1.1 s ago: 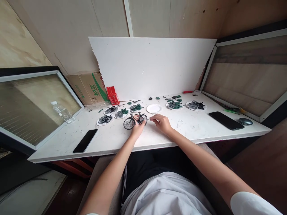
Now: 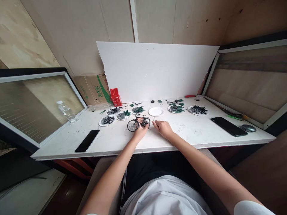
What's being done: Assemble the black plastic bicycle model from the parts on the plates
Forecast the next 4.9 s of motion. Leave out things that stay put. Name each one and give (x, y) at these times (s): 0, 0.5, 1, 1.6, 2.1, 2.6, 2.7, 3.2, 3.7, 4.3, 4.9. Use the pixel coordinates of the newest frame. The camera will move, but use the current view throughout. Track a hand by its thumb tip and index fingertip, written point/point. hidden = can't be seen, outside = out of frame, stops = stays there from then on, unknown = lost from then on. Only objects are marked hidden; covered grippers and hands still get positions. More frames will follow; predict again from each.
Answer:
right hand: (152, 123)/(156, 128) (152, 124)/(153, 125) (152, 123)/(154, 126) (152, 125)/(154, 126) (152, 124)/(153, 125) (153, 124)/(153, 123) (153, 124)/(153, 124) (153, 125)/(153, 124) (152, 124)/(153, 125) (151, 124)/(153, 125) (151, 121)/(153, 128)

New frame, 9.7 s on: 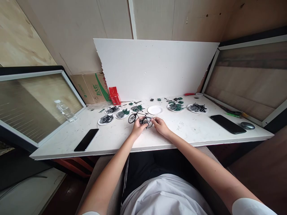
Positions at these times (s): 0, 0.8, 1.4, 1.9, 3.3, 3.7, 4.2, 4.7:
black plastic bicycle model: (141, 120) (147, 114) (146, 114) (145, 113) (139, 113) stops
small thin screwdriver: (154, 119) (158, 118) (155, 123) (154, 123) (162, 120) (161, 118) (160, 122) (160, 118)
left hand: (148, 124)/(145, 118) (149, 123)/(150, 121) (148, 120)/(150, 122) (147, 120)/(148, 120) (143, 118)/(143, 120) stops
right hand: (151, 119)/(153, 123) (154, 117)/(155, 119) (150, 123)/(148, 121) (149, 123)/(148, 119) (160, 121)/(159, 122) (159, 118)/(160, 119) (158, 124)/(156, 124) (157, 118)/(158, 122)

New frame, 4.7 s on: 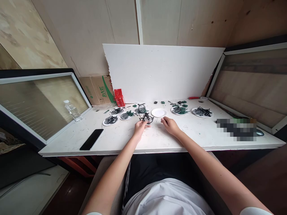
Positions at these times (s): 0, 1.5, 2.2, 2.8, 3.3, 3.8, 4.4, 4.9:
black plastic bicycle model: (144, 116) (145, 116) (149, 116) stops
small thin screwdriver: (164, 121) (162, 123) (158, 126) hidden hidden hidden hidden hidden
left hand: (147, 121)/(147, 122) (150, 120)/(148, 122) (153, 122)/(152, 122) (154, 123)/(152, 123) (153, 121)/(151, 122) (152, 121)/(151, 122) (155, 125)/(153, 123) (156, 126)/(152, 122)
right hand: (161, 120)/(162, 124) (160, 124)/(160, 125) (156, 128)/(156, 127) (156, 124)/(159, 130) (156, 123)/(158, 128) (156, 123)/(158, 128) (156, 123)/(160, 128) (156, 124)/(157, 125)

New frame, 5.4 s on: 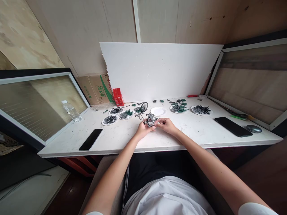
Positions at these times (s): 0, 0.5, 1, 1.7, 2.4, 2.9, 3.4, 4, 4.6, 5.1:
black plastic bicycle model: (147, 116) (147, 117) (147, 117) (147, 117) (139, 115) (140, 114) (140, 115) stops
left hand: (156, 127)/(152, 122) (157, 127)/(153, 122) (157, 127)/(152, 122) (156, 126)/(152, 122) (150, 121)/(145, 120) (150, 121)/(145, 120) stops
right hand: (154, 124)/(155, 125) (154, 124)/(155, 125) (154, 124)/(155, 125) (155, 124)/(155, 125) (160, 124)/(159, 122) (157, 121)/(157, 122) (154, 118)/(154, 118) (152, 116)/(151, 116) (150, 119)/(148, 119) (149, 119)/(148, 120)

